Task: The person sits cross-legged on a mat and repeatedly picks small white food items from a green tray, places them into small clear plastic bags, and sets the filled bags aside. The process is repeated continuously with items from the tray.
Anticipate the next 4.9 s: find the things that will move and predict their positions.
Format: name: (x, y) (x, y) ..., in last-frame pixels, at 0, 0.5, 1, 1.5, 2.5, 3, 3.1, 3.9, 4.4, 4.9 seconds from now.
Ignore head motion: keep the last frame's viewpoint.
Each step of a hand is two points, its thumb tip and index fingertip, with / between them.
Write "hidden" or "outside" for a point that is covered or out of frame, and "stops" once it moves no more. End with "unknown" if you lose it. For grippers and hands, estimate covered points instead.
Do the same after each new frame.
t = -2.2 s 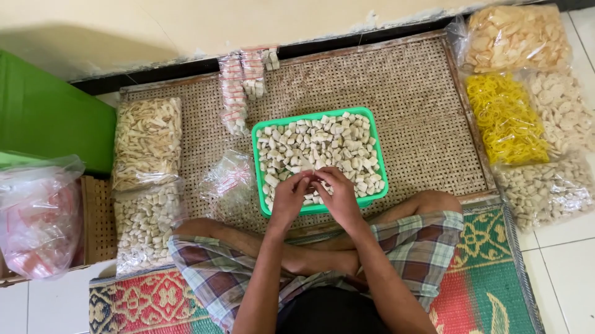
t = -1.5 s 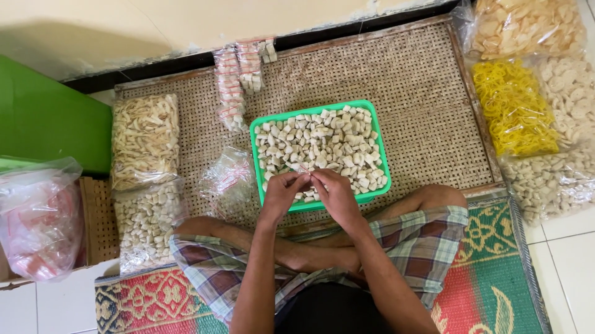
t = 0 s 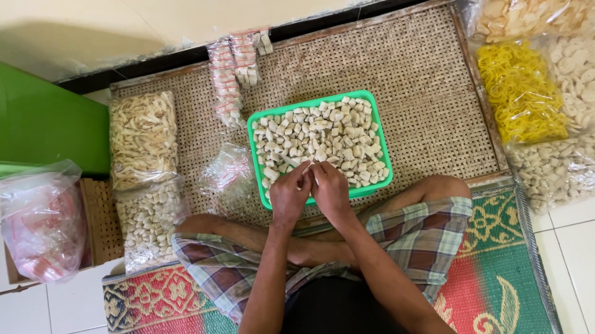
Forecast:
small clear zip bag: (307, 167) (293, 168) (294, 165) (298, 170) (305, 188) (294, 189) (291, 187) (305, 181) (318, 189) (312, 192)
small white food piece: hidden hidden hidden hidden hidden hidden (339, 163) (312, 174) hidden hidden
left hand: (306, 174)/(309, 162) (291, 175)/(285, 166) (292, 174)/(293, 190) (290, 180)/(292, 193) (311, 200)/(311, 171) (308, 193)/(295, 172) (305, 189)/(289, 170) (315, 183)/(302, 162) (335, 207)/(322, 158) (304, 181)/(310, 180)
right hand: (310, 172)/(311, 170) (301, 175)/(302, 177) (305, 173)/(307, 176) (308, 171)/(312, 172) (305, 188)/(309, 188) (323, 167)/(325, 157) (330, 159)/(329, 152) (318, 175)/(319, 168) (317, 189)/(311, 184) (321, 187)/(314, 183)

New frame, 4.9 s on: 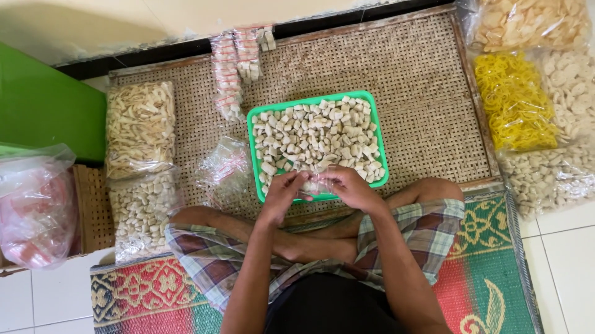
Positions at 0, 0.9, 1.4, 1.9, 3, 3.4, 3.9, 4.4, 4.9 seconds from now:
small clear zip bag: (314, 185) (286, 161) (278, 170) (291, 168) (313, 171) (314, 175) (313, 180) (300, 174) (286, 165)
left hand: (307, 173)/(312, 173) (269, 166)/(272, 164) (264, 162)/(269, 163) (271, 161)/(278, 162) (318, 167)/(320, 164) (322, 164)/(325, 159) (302, 163)/(320, 162) (294, 175)/(296, 163) (266, 159)/(278, 159)
right hand: (323, 180)/(316, 176) (352, 163)/(346, 156) (329, 164)/(331, 162) (331, 162)/(330, 154) (332, 170)/(330, 165) (326, 171)/(322, 175) (326, 176)/(306, 168) (335, 170)/(323, 157) (326, 167)/(326, 164)

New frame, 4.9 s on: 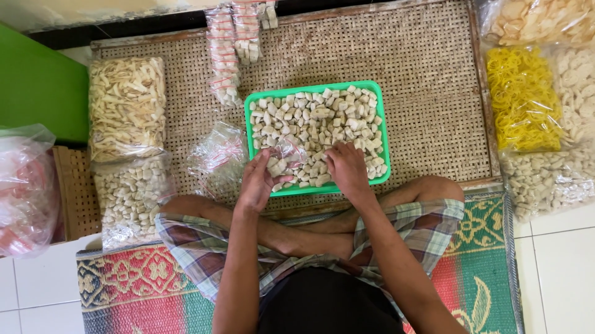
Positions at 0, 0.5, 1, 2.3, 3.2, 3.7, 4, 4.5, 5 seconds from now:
small clear zip bag: (285, 157) (285, 157) (280, 157) (307, 166) (310, 171) (304, 174) (301, 172) (269, 157) (268, 154)
left hand: (265, 150)/(277, 150) (266, 150)/(275, 152) (261, 151)/(272, 152) (305, 159)/(309, 149) (300, 161)/(316, 148) (307, 172)/(311, 157) (295, 168)/(300, 164) (255, 153)/(261, 150) (245, 149)/(257, 144)
right hand: (326, 159)/(326, 155) (326, 161)/(318, 154) (312, 157)/(316, 156) (318, 160)/(314, 154) (317, 165)/(316, 164) (315, 171)/(302, 177) (313, 167)/(299, 160) (315, 167)/(308, 163) (311, 181)/(307, 173)

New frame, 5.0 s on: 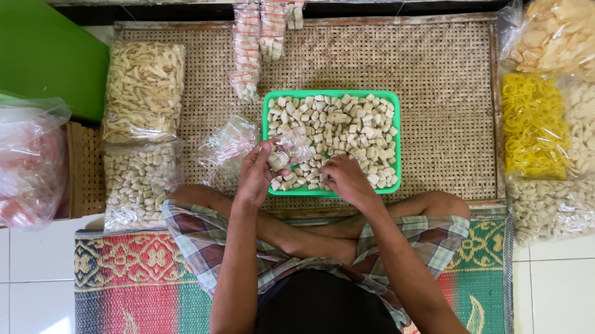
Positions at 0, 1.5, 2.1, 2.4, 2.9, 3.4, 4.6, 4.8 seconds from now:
small clear zip bag: (289, 151) (318, 169) (324, 179) (324, 179) (315, 169) (285, 149) (311, 167) (316, 170)
left hand: (267, 144)/(278, 140) (327, 164)/(322, 159) (322, 168)/(331, 163) (329, 180)/(332, 163) (310, 163)/(313, 152) (273, 145)/(276, 134) (319, 163)/(315, 149) (323, 162)/(320, 155)
right hand: (324, 183)/(321, 175) (334, 171)/(336, 163) (345, 176)/(342, 184) (344, 178)/(339, 182) (339, 168)/(326, 162) (295, 189)/(295, 181) (332, 164)/(328, 158) (330, 173)/(327, 158)

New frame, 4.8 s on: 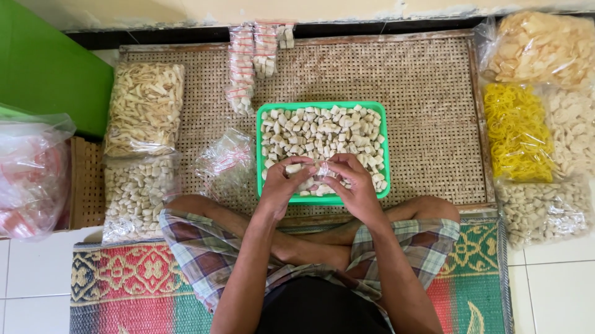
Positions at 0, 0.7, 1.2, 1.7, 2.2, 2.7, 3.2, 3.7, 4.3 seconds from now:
small clear zip bag: (311, 173) (317, 176) (309, 179) (307, 181) (303, 179) (276, 167) (278, 170) (295, 179) (308, 184)
left hand: (318, 166)/(315, 160) (297, 156)/(310, 157) (315, 176)/(312, 162) (307, 171)/(310, 158) (306, 170)/(305, 160) (263, 160)/(266, 155) (267, 166)/(271, 160) (287, 170)/(291, 164) (306, 175)/(308, 164)
right hand: (325, 176)/(321, 162) (335, 170)/(333, 166) (331, 172)/(324, 169) (323, 177)/(317, 172) (319, 177)/(310, 174) (312, 187)/(305, 180) (287, 186)/(290, 179) (334, 172)/(334, 157) (326, 182)/(329, 170)

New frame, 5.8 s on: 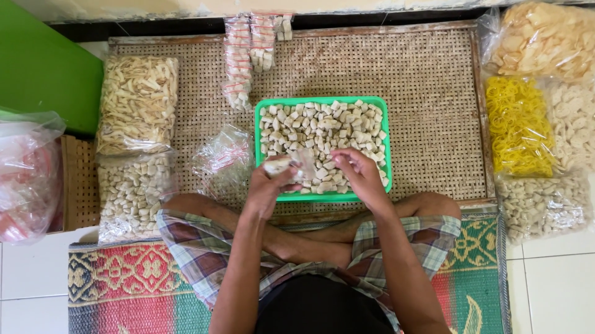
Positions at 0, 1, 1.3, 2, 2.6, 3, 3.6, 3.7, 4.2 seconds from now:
small clear zip bag: (291, 166) (282, 157) (299, 167) (313, 174) (310, 186) (310, 189) (308, 203) (304, 204) (304, 177)
small white food piece: hidden (312, 160) (319, 163) (325, 170) hidden hidden hidden hidden hidden
left hand: (294, 171)/(288, 159) (261, 145)/(275, 143) (291, 157)/(297, 150) (318, 170)/(316, 157) (314, 183)/(311, 168) (314, 181)/(313, 171) (315, 188)/(317, 178) (315, 186)/(321, 179) (303, 179)/(296, 166)
right hand: (336, 160)/(328, 154) (310, 169)/(311, 157) (322, 170)/(321, 156) (333, 172)/(328, 166) (332, 184)/(320, 180) (326, 182)/(329, 177) (323, 197)/(313, 196) (324, 197)/(316, 198) (314, 162)/(312, 164)

